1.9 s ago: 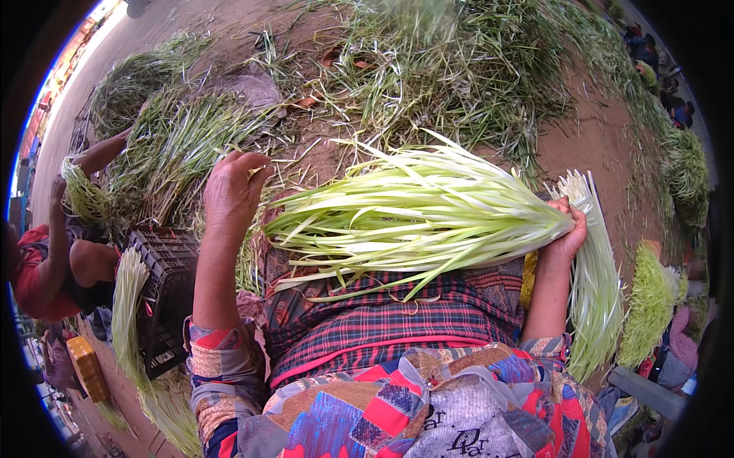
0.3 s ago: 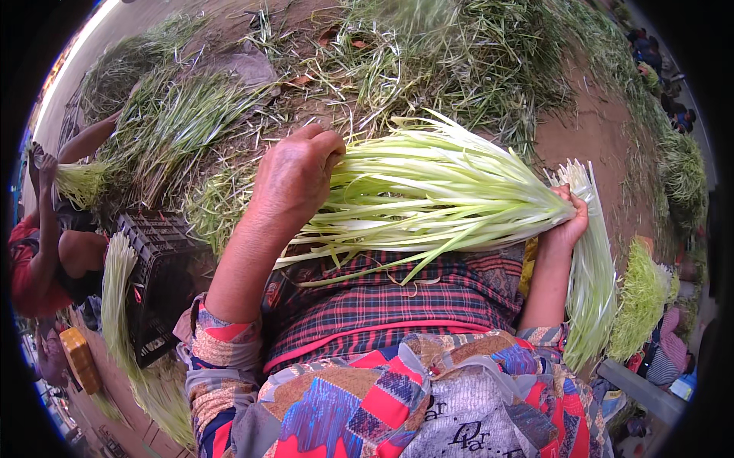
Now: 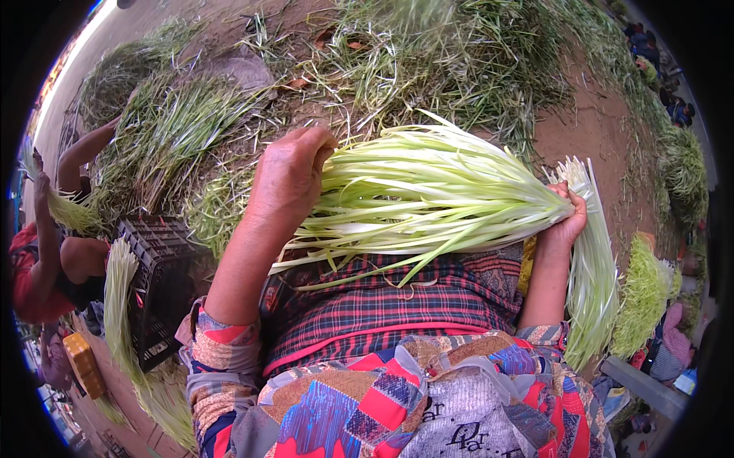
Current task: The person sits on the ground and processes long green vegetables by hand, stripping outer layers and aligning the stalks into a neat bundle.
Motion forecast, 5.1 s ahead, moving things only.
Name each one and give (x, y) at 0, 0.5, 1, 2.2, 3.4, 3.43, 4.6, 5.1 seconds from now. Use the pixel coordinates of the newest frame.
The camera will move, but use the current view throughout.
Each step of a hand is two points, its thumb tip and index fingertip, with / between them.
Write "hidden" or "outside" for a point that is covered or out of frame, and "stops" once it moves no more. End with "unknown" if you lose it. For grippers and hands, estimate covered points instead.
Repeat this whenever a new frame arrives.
bundle of pale green stalks: (436, 195) (441, 192) (447, 190) (435, 188) (551, 168) (559, 189) (442, 185) (419, 198)
left hand: (329, 145)/(329, 142) (380, 151)/(375, 148) (403, 240)/(387, 214) (322, 203)/(332, 206) (556, 216)/(559, 176) (556, 234)/(560, 192) (220, 197)/(219, 202) (197, 224)/(196, 222)

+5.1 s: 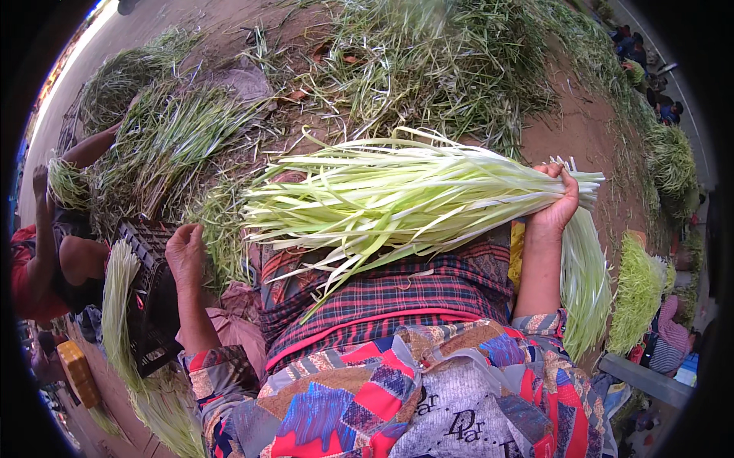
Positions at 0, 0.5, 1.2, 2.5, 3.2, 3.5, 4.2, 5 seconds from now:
bundle of pale green stalks: (413, 200) (411, 207) (431, 206) (414, 176) (435, 201) (437, 201) (448, 199) (474, 184)
left hand: (200, 227)/(199, 226) (246, 164)/(250, 157) (332, 180)/(331, 173) (476, 203)/(481, 196) (205, 126)/(226, 112) (388, 208)/(405, 181) (432, 229)/(443, 221) (440, 205)/(464, 172)
right hand: (565, 171)/(557, 176) (562, 174)/(559, 168) (559, 172)/(557, 161) (560, 164)/(557, 160) (555, 166)/(552, 161) (556, 166)/(553, 161) (563, 176)/(559, 163) (576, 158)/(564, 135)

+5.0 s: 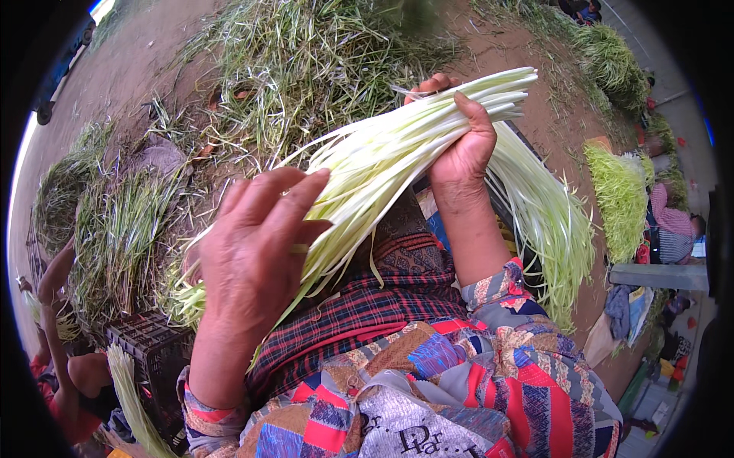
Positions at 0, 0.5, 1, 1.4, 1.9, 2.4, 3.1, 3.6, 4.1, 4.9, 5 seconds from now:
bundle of pale green stalks: (358, 177) (364, 187) (355, 159) (334, 182) (409, 183) (377, 176) (384, 184) (372, 188) (345, 201) (345, 207) (327, 214)
left hand: (309, 224)/(312, 182) (404, 277)/(418, 234) (430, 169)/(424, 159) (416, 158)/(420, 145) (425, 101)/(424, 95) (437, 23)/(437, 31) (396, 132)/(386, 129) outside (27, 228)/(26, 219) (241, 154)/(239, 154) (144, 188)/(148, 188)
right hand: (462, 95)/(442, 77) (470, 111)/(456, 96) (464, 120)/(452, 93) (465, 125)/(452, 95) (431, 129)/(437, 94) (424, 132)/(429, 93) (447, 133)/(445, 104) (440, 132)/(429, 86) (447, 129)/(440, 101) (457, 129)/(448, 103) (457, 128)/(450, 104)

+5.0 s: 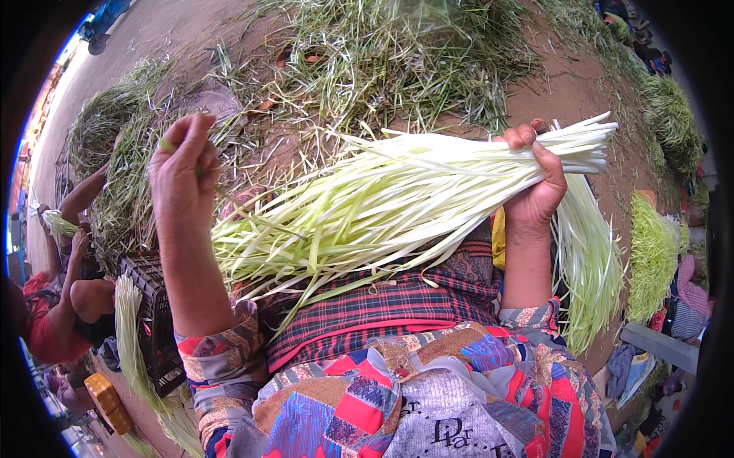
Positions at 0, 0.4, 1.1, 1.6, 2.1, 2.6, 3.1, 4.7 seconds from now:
bundle of pale green stalks: (390, 197) (383, 198) (401, 196) (377, 202) (400, 190) (398, 193) (397, 183) (395, 189)
left hand: (201, 124)/(205, 125) (130, 215)/(127, 202) (296, 140)/(301, 142) (173, 225)/(177, 218) (324, 209)/(319, 201) (322, 193)/(318, 189) (278, 148)/(278, 150) (189, 154)/(197, 135)
right hand: (538, 147)/(535, 122) (537, 148)/(534, 124) (542, 152)/(538, 127) (537, 147)/(532, 129) (538, 149)/(535, 130) (540, 136)/(536, 117) (549, 135)/(545, 119) (538, 141)/(533, 126)

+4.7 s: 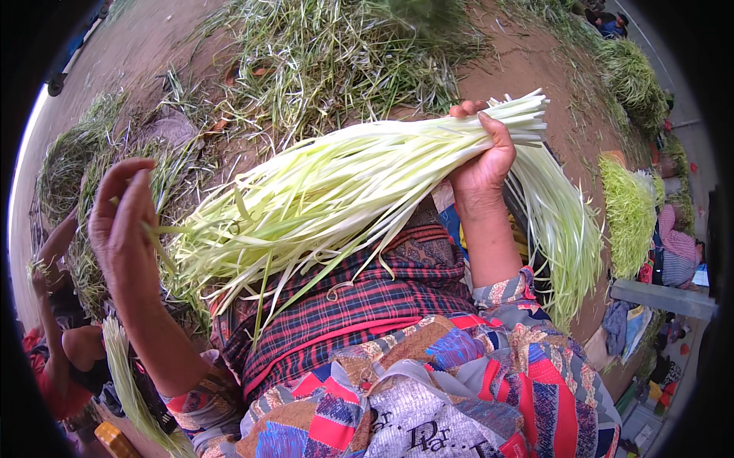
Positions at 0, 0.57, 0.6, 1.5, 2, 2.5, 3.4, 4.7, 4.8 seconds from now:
bundle of pale green stalks: (350, 189) (367, 178) (368, 177) (406, 165) (410, 158) (415, 157) (419, 155) (408, 156) (392, 168)
left hand: (144, 188)/(149, 168) (382, 237)/(385, 224) (379, 231)/(384, 217) (390, 111)/(390, 105) (391, 166)/(396, 158) (398, 167)/(396, 163) (401, 157)/(397, 150) (388, 149)/(380, 151) (379, 137)/(371, 140)
right hand: (487, 116)/(480, 103) (496, 114)/(483, 104) (495, 115)/(483, 104) (484, 123)/(480, 96) (477, 120)/(477, 98) (473, 120)/(478, 99) (467, 120)/(472, 95) (433, 105)/(449, 87) (433, 102)/(449, 87)

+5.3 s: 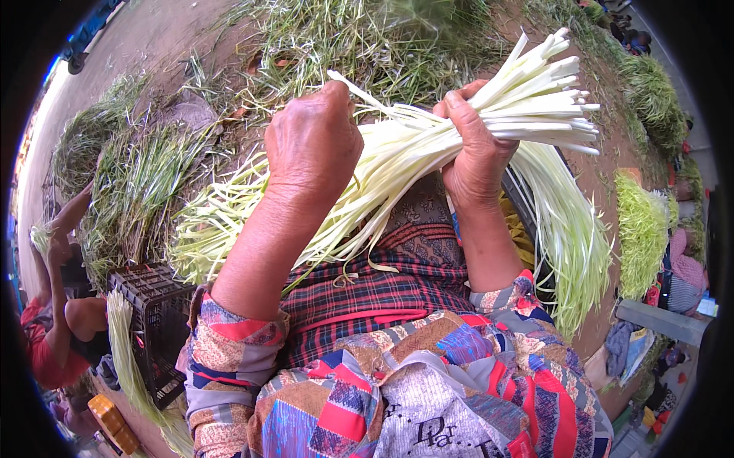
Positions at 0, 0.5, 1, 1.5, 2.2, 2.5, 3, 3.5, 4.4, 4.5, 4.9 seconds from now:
bundle of pale green stalks: (378, 166) (354, 183) (355, 187) (382, 180) (382, 177) (386, 182) (397, 191) (424, 201) (427, 209) stops
left hand: (326, 107)/(322, 112) (125, 243)/(126, 245) (136, 319)/(135, 322) (151, 304)/(151, 302) (250, 176)/(245, 170) (266, 172)/(259, 166) (265, 216)/(261, 216) (177, 215)/(177, 211) (270, 183)/(272, 176) (260, 170)/(266, 156) (317, 158)/(325, 143)
right hand: (453, 99)/(469, 90) (493, 115)/(498, 108) (517, 121)/(516, 114) (539, 131)/(531, 129) (521, 128)/(512, 125) (516, 131)/(508, 127) (555, 134)/(552, 116) (571, 163)/(566, 144) (564, 167)/(560, 151) stops

